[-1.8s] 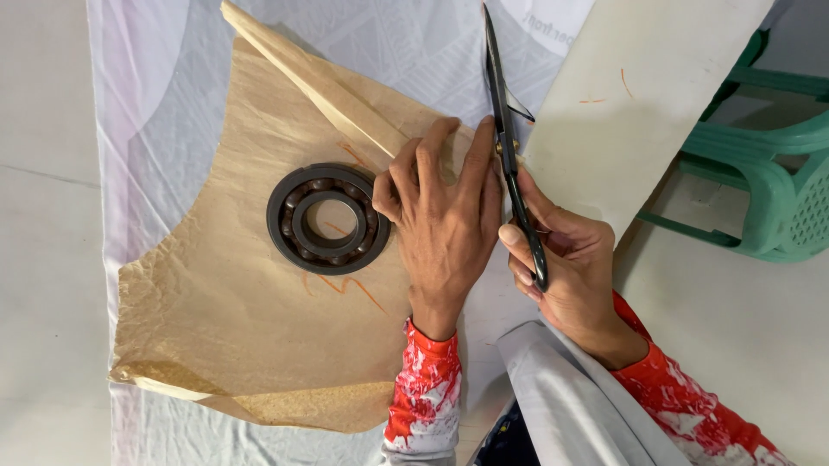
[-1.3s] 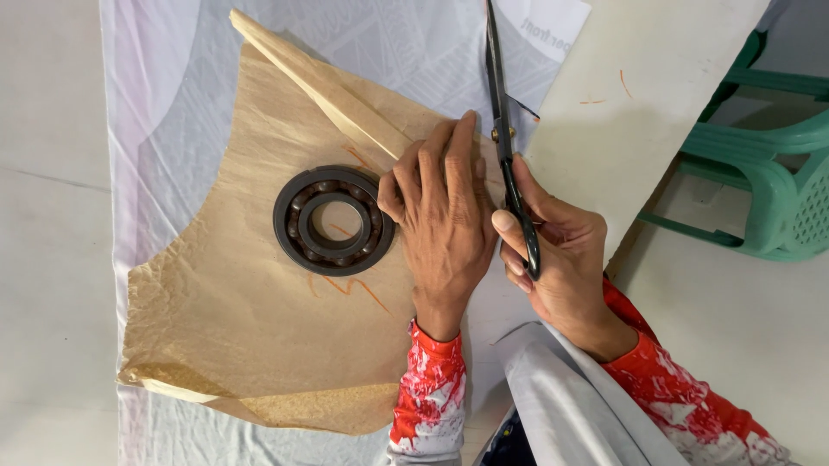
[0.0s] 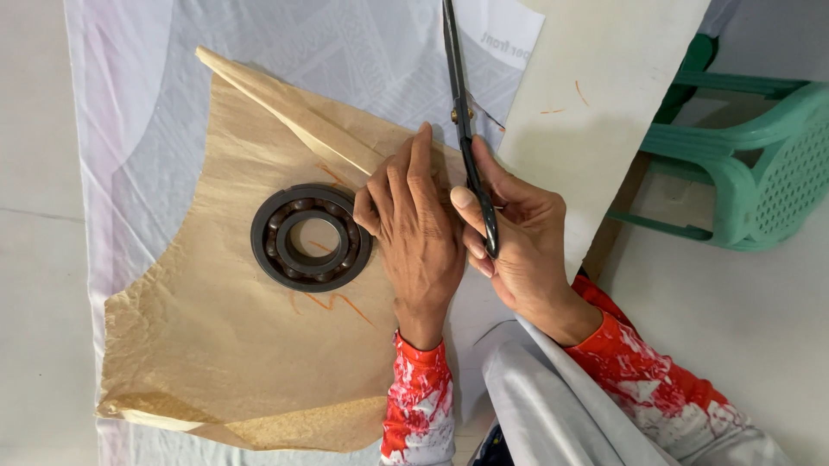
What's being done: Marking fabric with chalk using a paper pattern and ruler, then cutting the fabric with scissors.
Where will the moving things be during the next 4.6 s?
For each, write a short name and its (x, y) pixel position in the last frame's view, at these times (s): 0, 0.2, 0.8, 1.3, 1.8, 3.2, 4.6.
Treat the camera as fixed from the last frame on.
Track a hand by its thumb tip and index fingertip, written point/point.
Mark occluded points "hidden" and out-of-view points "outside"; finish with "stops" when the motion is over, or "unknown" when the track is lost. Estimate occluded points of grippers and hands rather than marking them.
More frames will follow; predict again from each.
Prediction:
black tailor's scissors with brass pivot: (464, 122) (465, 116) (488, 82) outside outside outside outside
left hand: (447, 188)/(422, 134) (447, 186)/(426, 133) (450, 180)/(452, 143) (446, 169)/(416, 160) (456, 106)/(381, 67) (407, 18)/outside (416, 9)/outside
right hand: (458, 195)/(468, 140) (465, 189)/(472, 136) (480, 153)/(497, 99) (617, 77)/(613, 24) (508, 99)/(515, 83) (476, 42)/(450, 16) (610, 56)/outside

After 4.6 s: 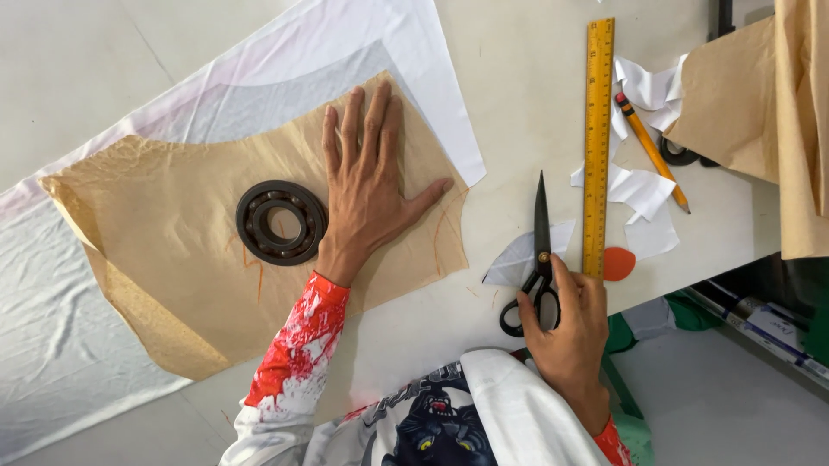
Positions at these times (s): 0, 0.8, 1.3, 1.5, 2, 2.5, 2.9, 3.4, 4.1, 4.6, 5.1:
black tailor's scissors with brass pivot: (543, 259) (533, 290) (528, 263) (525, 261) (517, 257) (515, 252) (512, 248) (510, 242) (496, 223) (490, 215) (482, 202)
right hand: (523, 291)/(552, 256) (554, 355)/(549, 298) (551, 317)/(539, 272) (548, 306)/(537, 269) (536, 317)/(532, 266) (532, 314)/(527, 263) (529, 310)/(527, 260) (524, 303)/(527, 253) (500, 290)/(511, 232) (489, 280)/(502, 221) (482, 267)/(494, 206)

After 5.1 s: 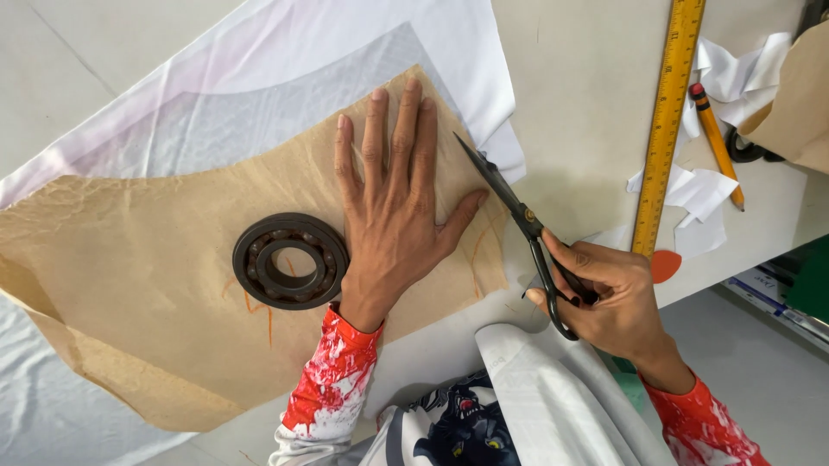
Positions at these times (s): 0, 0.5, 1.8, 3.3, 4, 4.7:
black tailor's scissors with brass pivot: (527, 221) (538, 233) (516, 210) (505, 177) (501, 169) (505, 161)
right hand: (529, 293)/(544, 228) (558, 310)/(563, 246) (520, 285)/(531, 217) (510, 256)/(520, 184) (507, 248)/(514, 178) (521, 236)/(525, 172)

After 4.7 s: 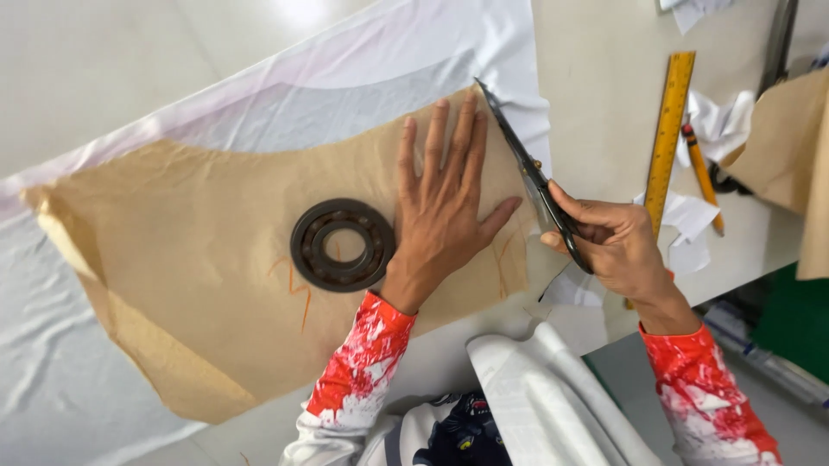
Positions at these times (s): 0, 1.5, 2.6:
black tailor's scissors with brass pivot: (534, 175) (539, 169) (582, 199)
left hand: (524, 195)/(483, 111) (528, 208)/(492, 123) (521, 193)/(497, 125)
right hand: (546, 240)/(550, 185) (552, 224)/(550, 175) (620, 254)/(610, 209)

